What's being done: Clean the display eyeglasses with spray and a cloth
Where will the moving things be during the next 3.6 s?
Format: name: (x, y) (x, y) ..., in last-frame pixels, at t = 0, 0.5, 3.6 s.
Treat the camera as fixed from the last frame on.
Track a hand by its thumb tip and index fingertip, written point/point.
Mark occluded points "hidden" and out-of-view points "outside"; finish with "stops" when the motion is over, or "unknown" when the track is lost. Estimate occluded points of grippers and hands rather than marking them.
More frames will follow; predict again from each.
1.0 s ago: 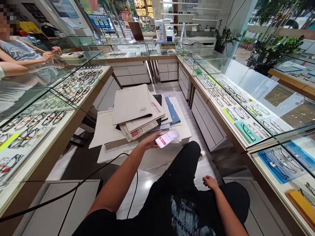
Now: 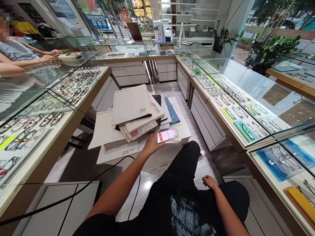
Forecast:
left hand: (163, 143)/(161, 131) (169, 140)/(167, 129) outside

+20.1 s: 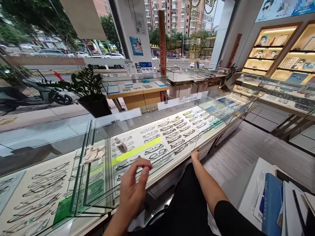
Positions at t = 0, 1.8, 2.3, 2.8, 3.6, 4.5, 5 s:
glass display case door: (170, 167) (177, 177) stops
dark-framed eyeglasses: hidden hidden (193, 139) (193, 139) (190, 136) (191, 138) (187, 134)
left hand: (145, 166)/(150, 170) (185, 210)/(185, 206) unknown
right hand: (194, 147)/(195, 149) (201, 145)/(203, 148) (180, 153)/(182, 152) (195, 140)/(194, 138) (189, 138)/(188, 135) (194, 134)/(191, 137) unknown

